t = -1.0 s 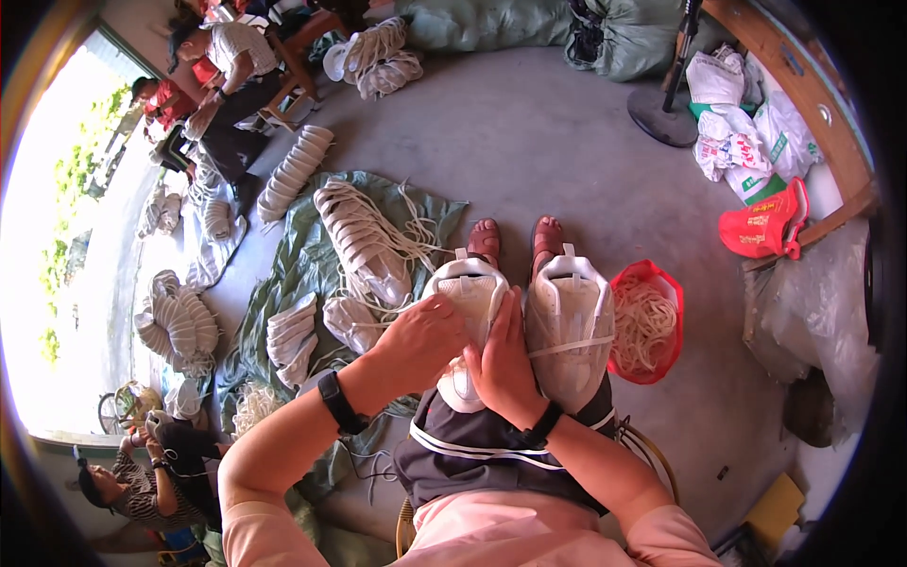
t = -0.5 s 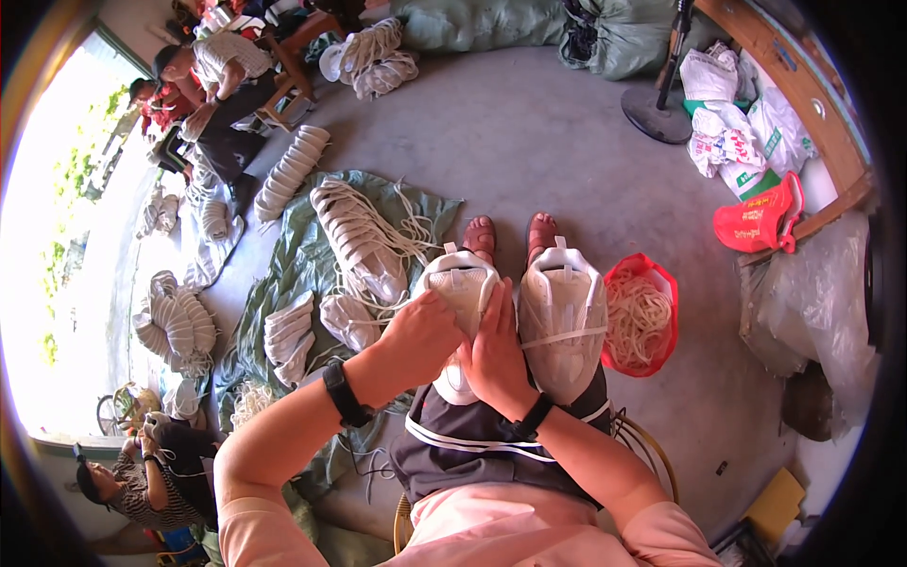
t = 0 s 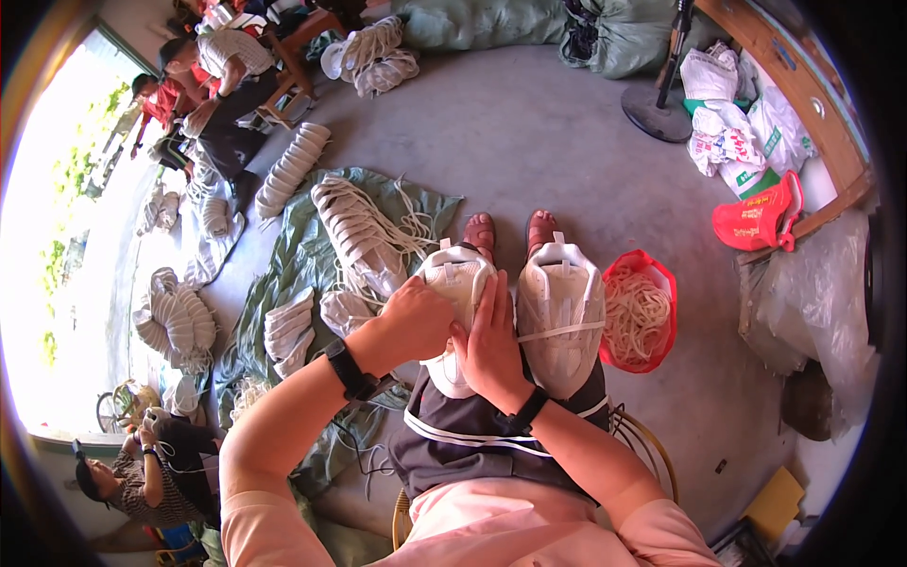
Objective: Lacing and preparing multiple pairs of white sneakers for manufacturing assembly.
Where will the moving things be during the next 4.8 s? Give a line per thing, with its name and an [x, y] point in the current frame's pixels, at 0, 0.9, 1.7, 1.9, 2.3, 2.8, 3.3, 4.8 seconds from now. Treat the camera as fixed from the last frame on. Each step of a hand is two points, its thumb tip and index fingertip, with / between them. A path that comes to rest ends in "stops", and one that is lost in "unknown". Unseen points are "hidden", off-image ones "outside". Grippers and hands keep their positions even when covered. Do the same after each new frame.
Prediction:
white sneaker upper: [456, 315] [459, 343] [444, 338] [441, 324] [440, 305] [442, 299] [437, 299] [425, 296]
flat white shoelace: [539, 336] [541, 359] [517, 350] [514, 339] [511, 322] [479, 313] [501, 312] [422, 322]
left hand: [445, 331]/[434, 329] [455, 357]/[446, 347] [444, 332]/[448, 323] [420, 309]/[419, 283] [435, 322]/[427, 281] [420, 314]/[419, 277] [415, 316]/[413, 277] [412, 333]/[408, 336]
right hand: [461, 326]/[500, 277] [463, 346]/[503, 301] [454, 342]/[477, 294] [458, 335]/[468, 288] [456, 326]/[464, 275] [493, 308]/[526, 252] [550, 271]/[602, 246] [435, 312]/[431, 301]

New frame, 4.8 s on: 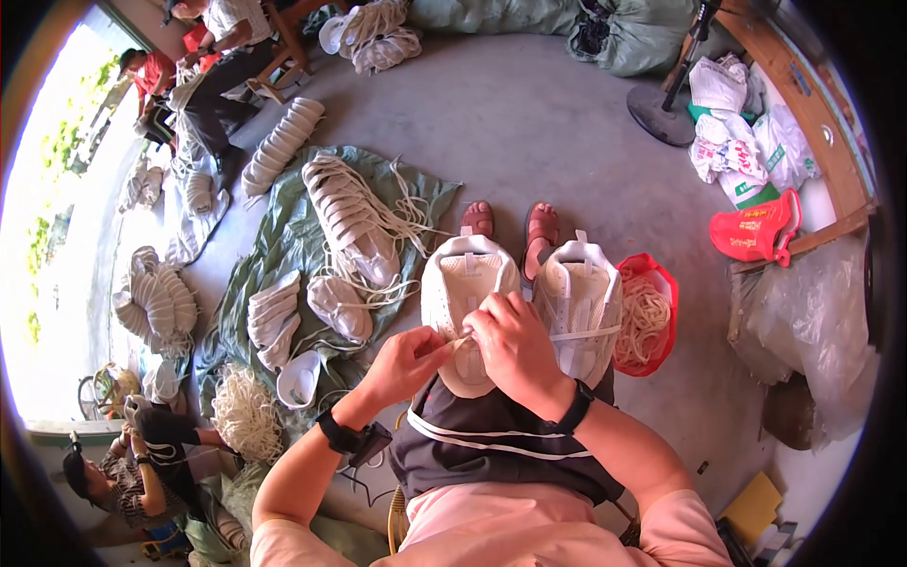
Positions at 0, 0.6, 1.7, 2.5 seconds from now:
white sneaker upper: [469, 309] [463, 310] [444, 316] [459, 312]
flat white shoelace: [465, 339] [456, 339] [549, 301] [516, 316]
left hand: [451, 349]/[444, 352] [446, 342]/[439, 346] [425, 341]/[419, 347] [433, 343]/[432, 347]
right hand: [485, 330]/[479, 318] [473, 335]/[471, 327] [751, 223]/[746, 215] [614, 264]/[610, 254]

